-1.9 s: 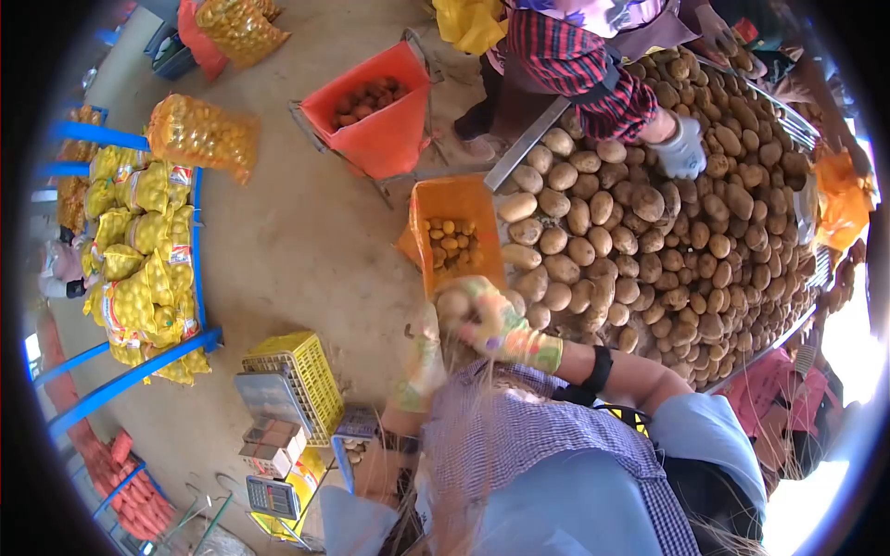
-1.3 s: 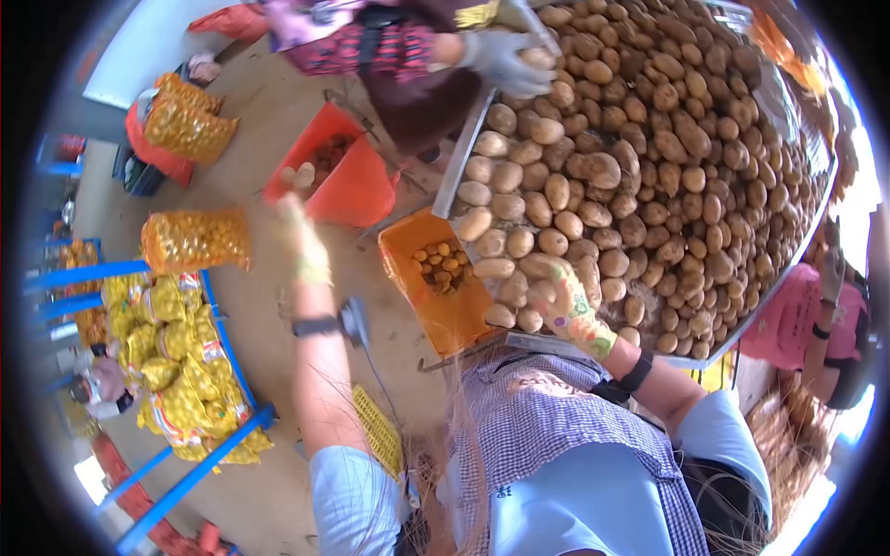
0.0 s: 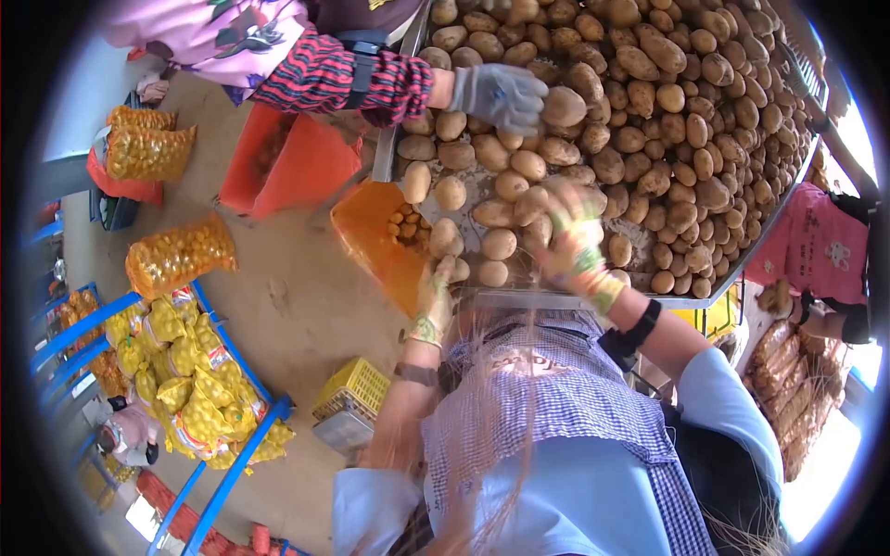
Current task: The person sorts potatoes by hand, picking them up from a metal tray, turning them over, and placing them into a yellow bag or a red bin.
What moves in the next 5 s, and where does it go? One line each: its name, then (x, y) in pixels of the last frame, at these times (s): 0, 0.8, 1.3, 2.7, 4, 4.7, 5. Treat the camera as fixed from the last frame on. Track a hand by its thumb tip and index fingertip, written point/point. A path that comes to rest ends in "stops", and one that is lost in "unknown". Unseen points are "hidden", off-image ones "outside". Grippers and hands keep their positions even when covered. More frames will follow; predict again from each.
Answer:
large brown potato: (537, 231) (546, 252) (538, 261) (551, 246) (695, 375) hidden hidden
left hand: (446, 254)/(450, 250) (503, 267)/(488, 229) (451, 263)/(435, 245) (543, 257)/(529, 225) (591, 288)/(590, 254) (485, 279)/(486, 245) (428, 255)/(398, 244)
right hand: (528, 251)/(528, 205) (556, 297)/(567, 253) (556, 264)/(526, 244) (563, 247)/(567, 224) (703, 383)/(699, 377) (554, 209)/(579, 152) (483, 267)/(478, 219)

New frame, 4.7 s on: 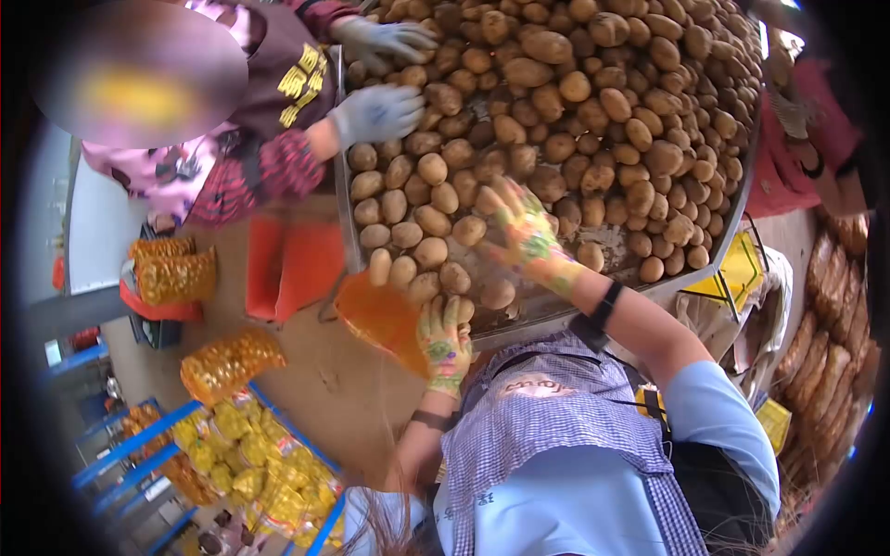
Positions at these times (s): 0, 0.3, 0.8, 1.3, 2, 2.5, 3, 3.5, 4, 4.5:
smooth tan potato: hidden hidden hidden hidden hidden hidden (437, 300) (424, 263) (532, 271) (640, 307)
left hand: (463, 328)/(452, 299) (410, 321)/(387, 319) (394, 312)/(383, 312) (491, 281)/(463, 252) (490, 281)/(461, 255) (422, 303)/(399, 293) (429, 295)/(405, 291) (448, 280)/(431, 268) (526, 283)/(515, 244) (593, 280)/(597, 274)
right hand: (490, 250)/(487, 192) (455, 319)/(436, 280) (493, 224)/(493, 174) (482, 200)/(479, 168) (615, 274)/(601, 239) (496, 322)/(473, 298) (476, 235)/(458, 203) (518, 220)/(505, 182) (562, 279)/(534, 245) (668, 279)/(622, 275)

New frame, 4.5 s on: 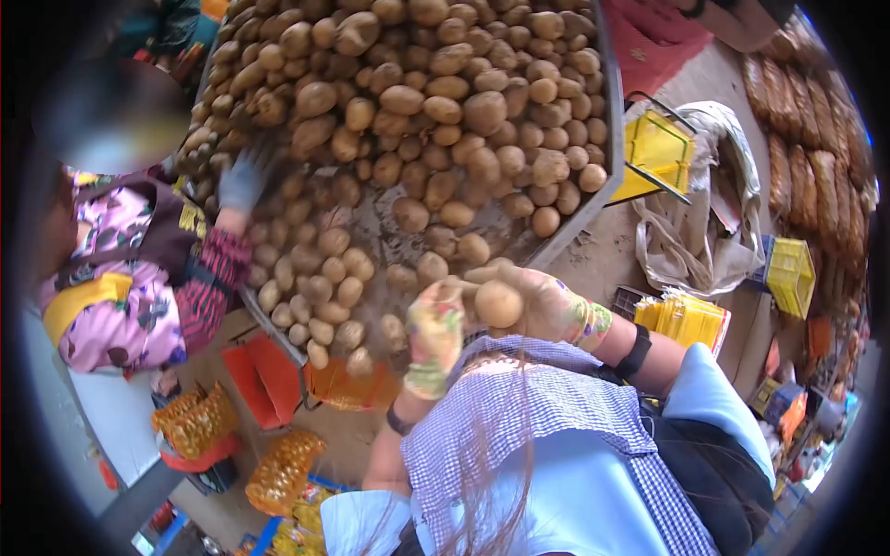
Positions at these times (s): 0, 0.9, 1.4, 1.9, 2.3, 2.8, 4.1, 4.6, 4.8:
large oval potato: hidden hidden hidden hidden (357, 312) (323, 347) (371, 341) (391, 351) (373, 347)
left hand: (452, 292)/(459, 281) (393, 348)/(363, 335) (342, 346)/(316, 355) (325, 356)/(298, 364) (350, 352)/(325, 349) (299, 363)/(303, 353) (360, 346)/(348, 314) (329, 383)/(351, 384) (383, 424)/(388, 430)
right hand: (513, 260)/(468, 279) (371, 293)/(344, 251) (403, 356)/(376, 354) (350, 339)/(318, 321) (325, 300)/(297, 282) (288, 318)/(284, 317) (376, 365)/(314, 309) (390, 397)/(347, 325) (371, 371)/(345, 339)

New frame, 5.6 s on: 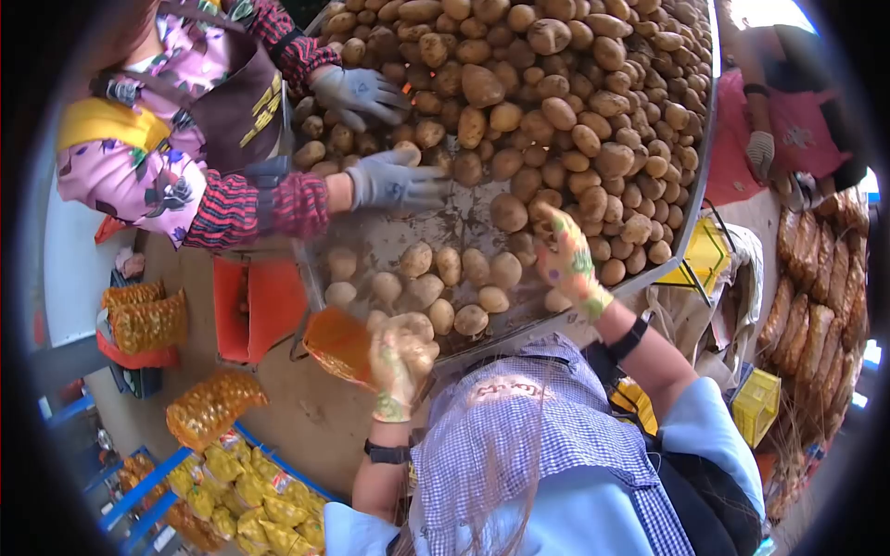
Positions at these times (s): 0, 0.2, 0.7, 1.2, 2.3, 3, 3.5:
large oval potato: (407, 334) (380, 375) hidden hidden hidden hidden hidden
large round dirty potato: (509, 213) (505, 210) (470, 301) (478, 316) (422, 377) (410, 396) (420, 394)
left hand: (385, 327)/(403, 320) (349, 352)/(369, 352) (418, 321)/(392, 303) (446, 301)/(425, 277) (377, 409)/(350, 400) (376, 391)/(382, 380) (397, 416)/(399, 400)
right hand: (537, 243)/(539, 206) (506, 233)/(507, 192) (478, 270)/(457, 287) (469, 301)/(455, 277) (417, 361)/(393, 357) (405, 405)/(395, 372) (417, 431)/(394, 382)

